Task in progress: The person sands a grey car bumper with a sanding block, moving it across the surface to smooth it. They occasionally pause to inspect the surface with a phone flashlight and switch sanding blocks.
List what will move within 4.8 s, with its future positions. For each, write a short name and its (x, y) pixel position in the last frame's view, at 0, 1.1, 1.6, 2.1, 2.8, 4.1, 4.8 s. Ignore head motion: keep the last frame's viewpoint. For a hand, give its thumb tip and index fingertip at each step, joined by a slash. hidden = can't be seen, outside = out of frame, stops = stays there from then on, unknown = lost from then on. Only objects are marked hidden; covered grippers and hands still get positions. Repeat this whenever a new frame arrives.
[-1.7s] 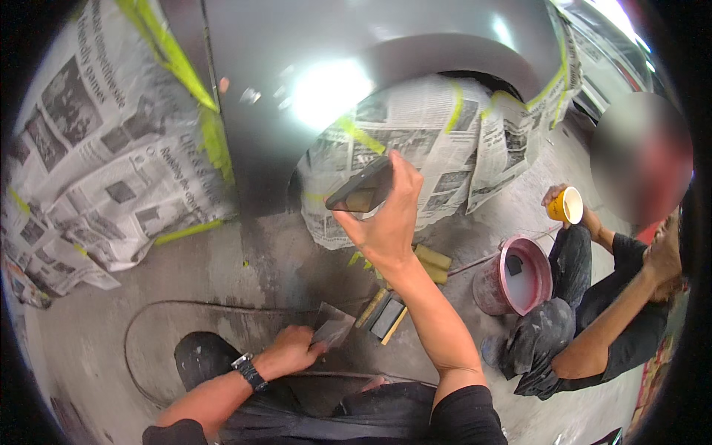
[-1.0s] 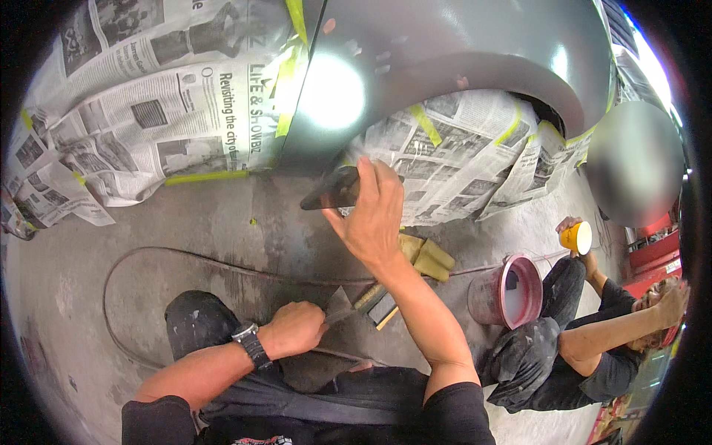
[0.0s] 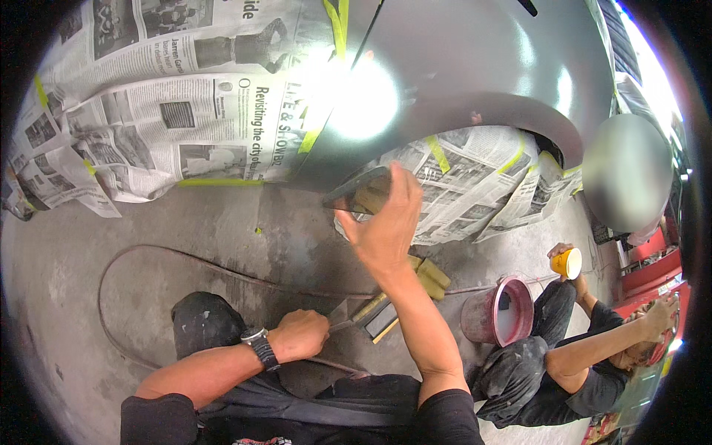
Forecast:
black smartphone: (358, 192) (408, 234) (435, 289) (494, 302) (526, 336) (474, 260) (474, 260)
metal putty spreader with pink filler: (338, 315) (344, 313) (352, 299) (310, 275) (317, 274) (303, 271) (247, 231)
metal putty spreader with dark patch: hidden hidden hidden (362, 261) (361, 238) (350, 210) (329, 242)
left hand: (326, 337)/(314, 335) (334, 339)/(320, 334) (343, 319)/(324, 315) (310, 284)/(314, 282) (312, 273)/(321, 263) (308, 286)/(315, 260) (237, 236)/(243, 215)
right hand: (345, 209)/(395, 165) (382, 249)/(439, 196) (400, 294)/(472, 244) (433, 310)/(514, 275) (495, 340)/(562, 317) (375, 259)/(353, 256) (341, 278)/(315, 249)

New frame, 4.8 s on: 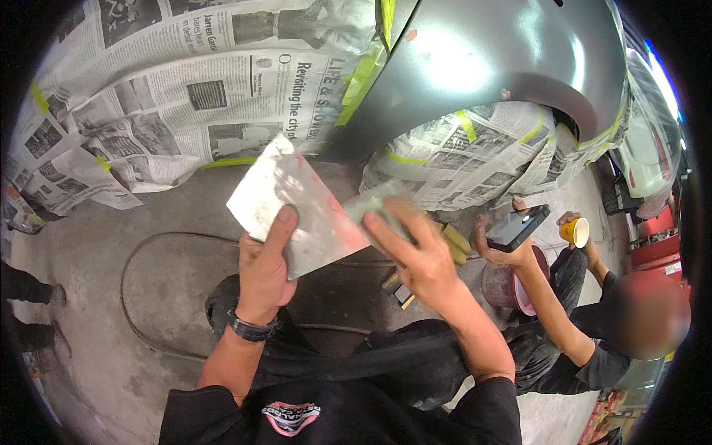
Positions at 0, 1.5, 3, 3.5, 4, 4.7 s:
metal putty spreader with pink filler: (296, 208) (274, 194) (311, 222) (305, 219) stops
metal putty spreader with dark patch: (378, 214) (393, 230) (462, 85) (450, 78) (448, 75) (448, 72)
left hand: (288, 214)/(289, 192) (269, 199)/(274, 192) (315, 230)/(320, 221) (305, 229)/(310, 220) (311, 232)/(310, 210) (313, 229)/(311, 209)
right hand: (389, 248)/(367, 221) (398, 270)/(377, 241) (466, 130)/(413, 98) (452, 121)/(405, 93) (449, 117)/(404, 89) (456, 115)/(401, 91)

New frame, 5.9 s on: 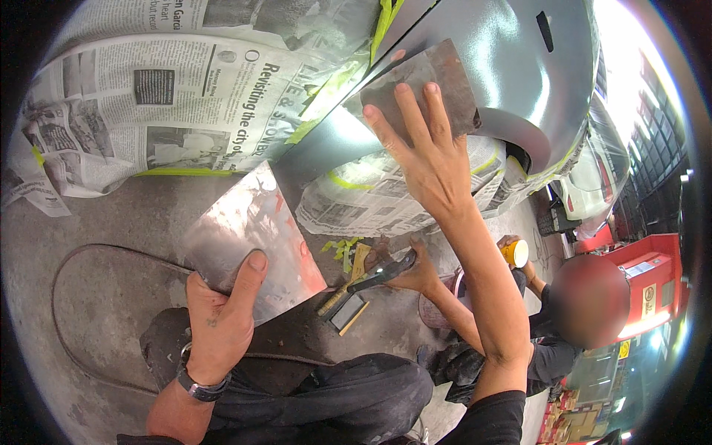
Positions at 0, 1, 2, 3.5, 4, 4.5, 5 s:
metal putty spreader with dark patch: (417, 97) (431, 111) (422, 107) (417, 93) (394, 137) (436, 115) (428, 107)
right hand: (414, 140)/(365, 113) (423, 152)/(383, 122) (424, 151)/(375, 121) (418, 136)/(369, 112) (399, 190)/(359, 165) (409, 157)/(400, 115) (398, 148)/(392, 109)

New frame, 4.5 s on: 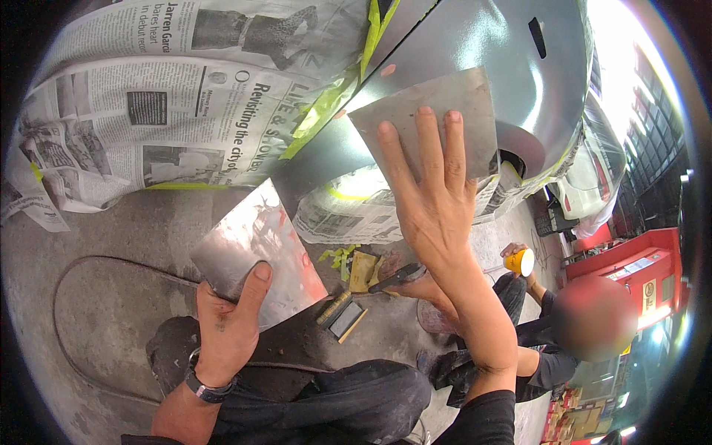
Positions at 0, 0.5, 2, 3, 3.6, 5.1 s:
black smartphone: (397, 278) (397, 278) (397, 278) (400, 261) (441, 236) (608, 72)
metal putty spreader with pink filler: (258, 256) (256, 257) (233, 286) (259, 283) (269, 290) (270, 286)
metal putty spreader with dark patch: (427, 130) (420, 121) (365, 246) (293, 240) (306, 252) (307, 255)
left hand: (263, 267)/(267, 259) (261, 269)/(266, 260) (226, 293)/(221, 249) (258, 285)/(254, 268) (269, 292)/(267, 280) (272, 292)/(270, 279)
right hand: (401, 172)/(392, 131) (391, 163)/(384, 125) (383, 273)/(364, 238) (370, 280)/(446, 252) (414, 252)/(472, 221) (592, 53)/(592, 68)

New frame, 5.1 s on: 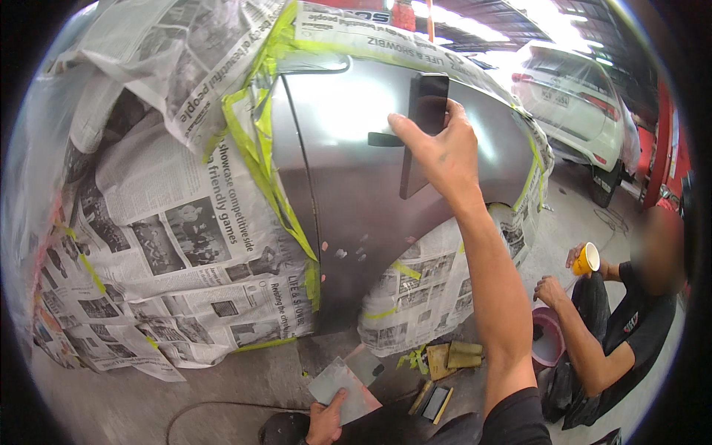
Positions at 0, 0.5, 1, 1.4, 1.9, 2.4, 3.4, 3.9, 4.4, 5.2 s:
black smartphone: (428, 105) (448, 94) (406, 70) (409, 72) (398, 62) (395, 70) (371, 144) (340, 79) (318, 60) (516, 104)
metal putty spreader with pink filler: (343, 392) (344, 387) (350, 388) (354, 393) (353, 389) (360, 386) (357, 396) (365, 434) outside outside
metal putty spreader with dark patch: (364, 364) (366, 361) (371, 363) (377, 370) (380, 385) (380, 383) (384, 390) (397, 414) outside (382, 442)
left hand: (343, 394)/(343, 388) (347, 392)/(342, 383) (347, 400)/(350, 386) (357, 400)/(356, 390) (359, 391)/(349, 394) (362, 387)/(358, 389) (364, 395)/(357, 399) (367, 433)/(363, 441) outside outside
right hand: (397, 121)/(429, 110) (428, 112)/(455, 101) (390, 92)/(410, 88) (386, 100)/(421, 74) (379, 82)/(412, 54) (384, 92)/(401, 54) (388, 165)/(389, 97) (347, 139)/(367, 83) (310, 97)/(357, 95) (486, 158)/(525, 130)

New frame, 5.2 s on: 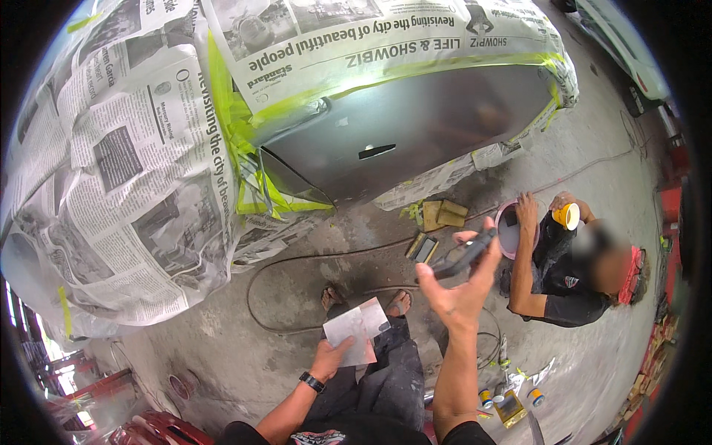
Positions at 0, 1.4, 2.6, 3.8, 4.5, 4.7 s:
black smartphone: (463, 255) (508, 269) (482, 232) stops
metal putty spreader with pink filler: (350, 339) (329, 297) (322, 257) (323, 261) (319, 262) (305, 261)
metal putty spreader with dark patch: (374, 317) (368, 263) (405, 285) (407, 291) (397, 294) (389, 280)
left hand: (351, 336)/(354, 335) (328, 302)/(333, 284) (324, 263)/(328, 258) (323, 264)/(327, 257) (319, 262)/(324, 261) (305, 263)/(308, 263)
right hand: (425, 264)/(490, 220) (480, 283)/(527, 290) (397, 314)/(386, 286) (402, 316)/(390, 290) (393, 326)/(374, 300) (403, 313)/(384, 286)

